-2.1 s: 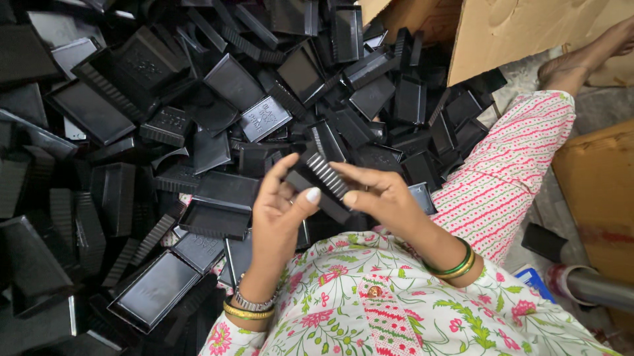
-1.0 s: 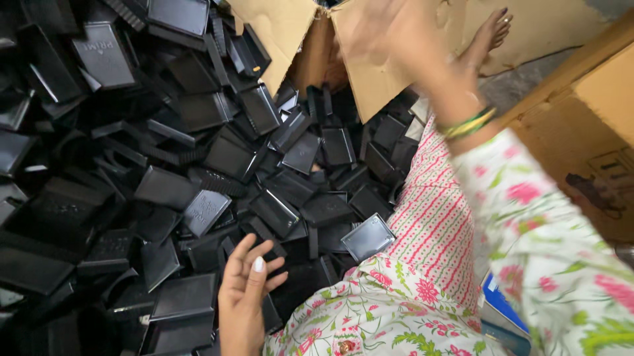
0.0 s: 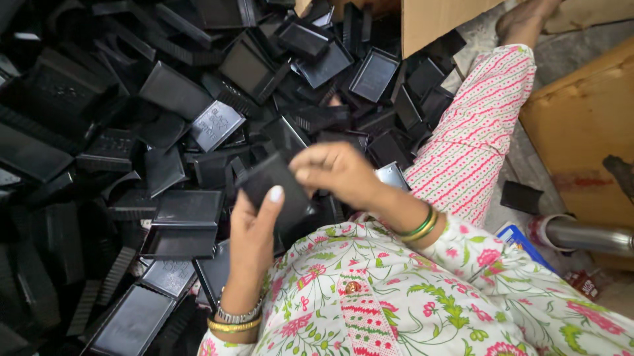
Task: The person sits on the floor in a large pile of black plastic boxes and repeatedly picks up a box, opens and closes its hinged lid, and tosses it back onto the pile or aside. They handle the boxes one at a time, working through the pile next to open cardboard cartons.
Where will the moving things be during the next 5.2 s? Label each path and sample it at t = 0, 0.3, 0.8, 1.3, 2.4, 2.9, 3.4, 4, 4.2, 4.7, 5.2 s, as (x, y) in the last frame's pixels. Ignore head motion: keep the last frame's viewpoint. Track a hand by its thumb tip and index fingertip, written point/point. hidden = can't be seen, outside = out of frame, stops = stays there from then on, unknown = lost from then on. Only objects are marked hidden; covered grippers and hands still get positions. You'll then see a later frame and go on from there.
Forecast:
black plastic box base: (274, 188) (256, 196) (245, 184) (276, 189) hidden hidden hidden hidden hidden hidden hidden
ribbed black box lid: (319, 118) (306, 117) (286, 189) (279, 186) hidden hidden hidden hidden hidden hidden hidden
black plastic box base: hidden hidden hidden hidden hidden hidden hidden (244, 86) (289, 103) (211, 215) (209, 182)
ribbed black box lid: hidden hidden hidden hidden hidden hidden hidden hidden hidden (208, 139) (247, 171)
left hand: (274, 191)/(272, 172) (246, 194)/(254, 171) (246, 190)/(227, 160) (297, 204)/(251, 155) (227, 165)/(198, 146) (247, 163)/(217, 133) (244, 163)/(213, 137) (217, 182)/(210, 169) (225, 195)/(227, 182) (161, 213)/(190, 178) (198, 187)/(188, 151)
right hand: (301, 168)/(294, 164) (313, 141)/(313, 121) (303, 201)/(287, 159) (306, 198)/(289, 166) unknown

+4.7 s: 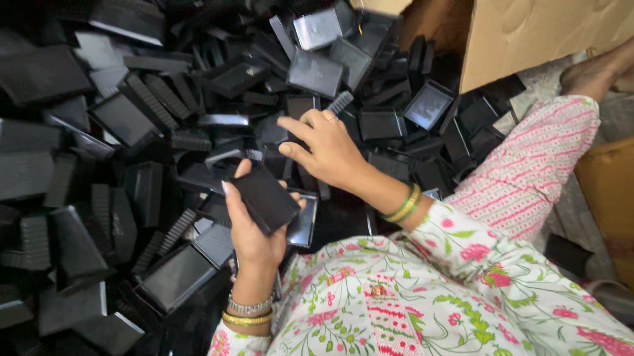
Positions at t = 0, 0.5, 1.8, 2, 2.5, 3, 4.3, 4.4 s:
black plastic box base: (266, 199) (272, 169) hidden hidden hidden hidden hidden hidden
ribbed black box lid: (277, 133) (305, 167) hidden hidden hidden hidden hidden hidden
black plastic box base: (316, 72) (316, 72) (316, 72) (316, 72) (308, 79) (268, 169) (326, 189) (326, 189)
left hand: (229, 187)/(255, 163) (263, 171)/(259, 141) (291, 176)/(292, 158) (296, 179)/(299, 163) (304, 178)/(307, 165) (254, 167)/(267, 154) (329, 188)/(306, 148) (334, 191)/(309, 148)
right hand: (287, 155)/(287, 133) (317, 159)/(312, 143) (431, 56)/(429, 48) (360, 109)/(350, 86) (329, 108)/(304, 59) (299, 149)/(285, 135) (352, 195)/(338, 160) (350, 198)/(337, 161)

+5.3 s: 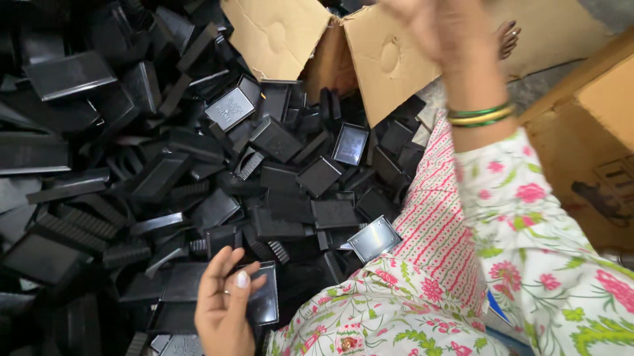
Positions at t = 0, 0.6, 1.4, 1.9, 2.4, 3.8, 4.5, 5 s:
black plastic box base: (161, 178) (175, 163) (169, 339) (216, 300) (259, 266) hidden hidden hidden
ribbed black box lid: (157, 224) (157, 224) (167, 225) (232, 281) (265, 257) hidden hidden hidden
black plastic box base: hidden hidden hidden hidden hidden hidden (293, 217) (291, 256)
left hand: (242, 276)/(228, 250) (159, 318)/(149, 296) outside/(138, 302) (215, 289)/(216, 265) (268, 267)/(226, 238) (263, 259)/(261, 235) (265, 265)/(262, 245) (278, 265)/(262, 236)

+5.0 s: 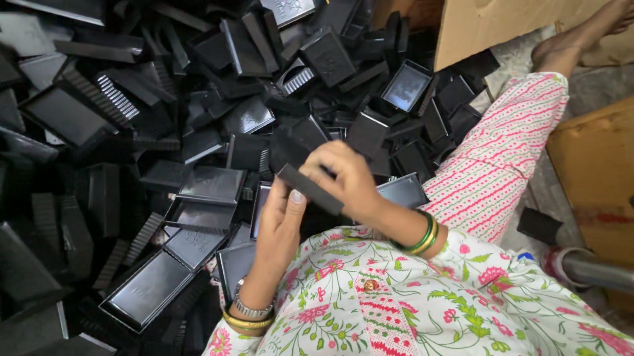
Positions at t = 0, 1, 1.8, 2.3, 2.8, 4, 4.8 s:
black plastic box base: (310, 186) (271, 195) (374, 93) hidden hidden hidden hidden
ribbed black box lid: hidden (293, 177) (375, 89) hidden hidden hidden hidden
black plastic box base: hidden hidden hidden hidden (315, 96) (289, 179) (289, 184)
ribbed black box lid: hidden hidden hidden hidden hidden (321, 177) (291, 180)
left hand: (296, 190)/(285, 158) (248, 179)/(254, 148) (287, 189)/(290, 168) (266, 190)/(266, 169) (269, 192)/(273, 173) (286, 186)/(265, 145) (292, 193)/(274, 159)
right hand: (308, 171)/(315, 164) (312, 197)/(301, 155) (426, 80)/(415, 89) (293, 39)/(292, 12) (320, 112)/(324, 92) (325, 180)/(314, 156) (312, 209)/(301, 162)

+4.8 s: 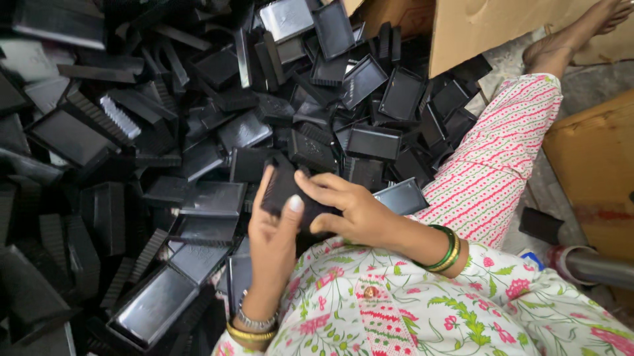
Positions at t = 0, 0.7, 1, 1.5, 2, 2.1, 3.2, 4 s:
black plastic box: hidden hidden (312, 97) (309, 138) (284, 184) (294, 149) hidden hidden
black plastic box base: hidden hidden hidden hidden hidden hidden (302, 121) (280, 199)
left hand: (293, 204)/(274, 172) (266, 195)/(274, 181) (249, 201)/(257, 187) (257, 196)/(258, 176) (273, 197)/(279, 183) (270, 200)/(279, 184) (256, 201)/(257, 186) (283, 207)/(251, 169)

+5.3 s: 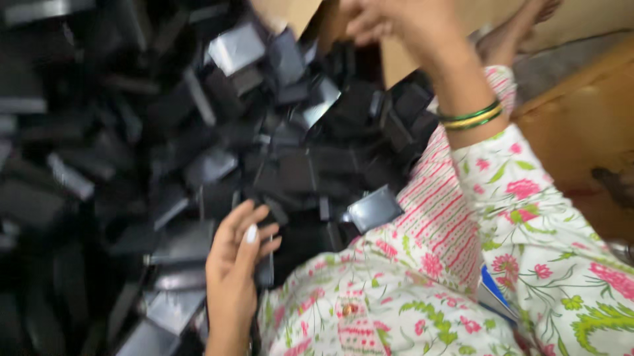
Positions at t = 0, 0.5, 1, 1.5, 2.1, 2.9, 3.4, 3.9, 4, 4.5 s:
ribbed black box half: hidden (285, 127) (265, 147) (257, 179) hidden hidden hidden hidden hidden hidden
black plastic box base: hidden hidden hidden hidden (279, 118) (257, 210) (276, 215) (280, 176) hidden hidden
ribbed black box lid: hidden hidden hidden hidden hidden (282, 185) (280, 208) (279, 171) hidden hidden
left hand: (251, 233)/(249, 208) (249, 234)/(252, 214) (237, 226)/(232, 204) (235, 223)/(228, 205) (250, 214)/(252, 202) (255, 215)/(218, 178) (278, 220)/(246, 186) (244, 229)/(242, 200) (231, 234)/(226, 205) (232, 234)/(235, 210)
right hand: outside (290, 130)/(286, 111) (285, 192)/(291, 175) (280, 193)/(244, 150) (290, 141)/(289, 105) (305, 202)/(281, 171) (285, 238)/(267, 189) (294, 177)/(297, 170) (341, 43)/(325, 42) (281, 134)/(279, 118)

